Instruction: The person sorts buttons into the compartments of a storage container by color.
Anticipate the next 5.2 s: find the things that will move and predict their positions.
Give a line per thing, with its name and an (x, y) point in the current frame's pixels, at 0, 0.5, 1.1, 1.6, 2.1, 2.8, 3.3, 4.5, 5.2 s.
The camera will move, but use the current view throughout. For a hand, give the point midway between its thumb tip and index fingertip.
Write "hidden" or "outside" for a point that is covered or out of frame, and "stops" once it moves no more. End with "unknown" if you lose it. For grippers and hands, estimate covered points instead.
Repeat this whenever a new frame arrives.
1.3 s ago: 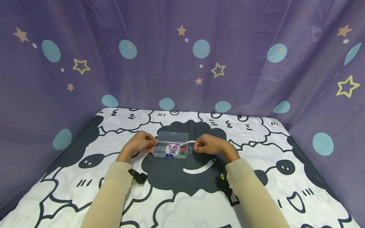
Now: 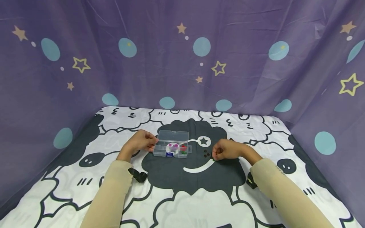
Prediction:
green button: (214, 160) (214, 159) (214, 160) (213, 158) (207, 152) (195, 147) (186, 149) hidden hidden
right hand: (211, 159) (211, 161) (210, 162) (210, 158) (204, 151) (191, 146) (184, 147) (197, 148) (217, 156)

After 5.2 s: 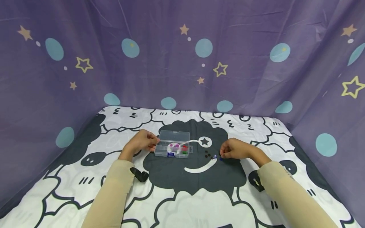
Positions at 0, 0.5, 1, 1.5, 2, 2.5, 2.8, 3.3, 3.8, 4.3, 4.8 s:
blue button: (221, 159) (221, 159) (221, 159) (221, 159) (221, 159) (222, 159) (222, 156) (217, 151) (210, 146) (203, 145) (197, 144)
right hand: (218, 157) (218, 159) (218, 160) (218, 160) (218, 160) (220, 159) (220, 156) (215, 151) (207, 147) (199, 145) (193, 144)

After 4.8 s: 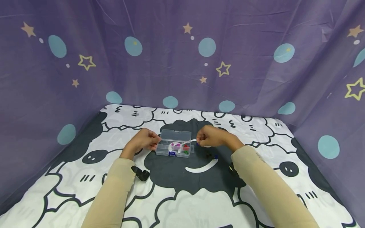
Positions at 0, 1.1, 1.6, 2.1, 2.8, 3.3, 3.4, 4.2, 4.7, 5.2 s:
blue button: (198, 144) (183, 147) (178, 150) stops
right hand: (195, 144) (180, 147) (176, 147) (182, 148) (201, 149) (210, 152) (211, 153) (214, 157) stops

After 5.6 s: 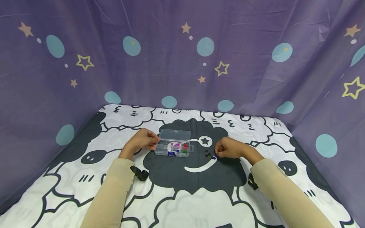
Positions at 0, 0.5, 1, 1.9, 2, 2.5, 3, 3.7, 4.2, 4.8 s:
blue button: (217, 155) (215, 152) (209, 148) (199, 144) (198, 144) (190, 145) (184, 146) (179, 149) hidden hidden
right hand: (214, 155) (212, 152) (206, 148) (195, 144) (194, 144) (187, 144) (181, 146) (176, 149) (181, 149) (193, 150)

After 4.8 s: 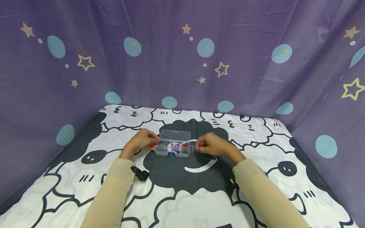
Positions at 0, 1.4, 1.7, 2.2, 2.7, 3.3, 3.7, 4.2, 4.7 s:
blue button: (214, 158) (214, 158) (214, 158) (215, 159) (214, 158) (213, 155) (210, 152) (203, 150) (197, 148)
right hand: (193, 150) (212, 159) (211, 159) (212, 159) (213, 158) (211, 155) (207, 152) (201, 150) (194, 149)

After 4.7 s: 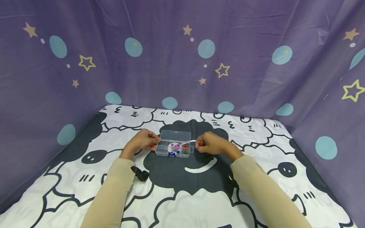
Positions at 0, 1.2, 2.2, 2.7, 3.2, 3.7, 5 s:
blue button: (197, 149) (181, 149) hidden hidden hidden hidden hidden
right hand: (194, 149) (178, 148) (179, 145) (188, 145) (195, 144) (200, 146) (204, 151)

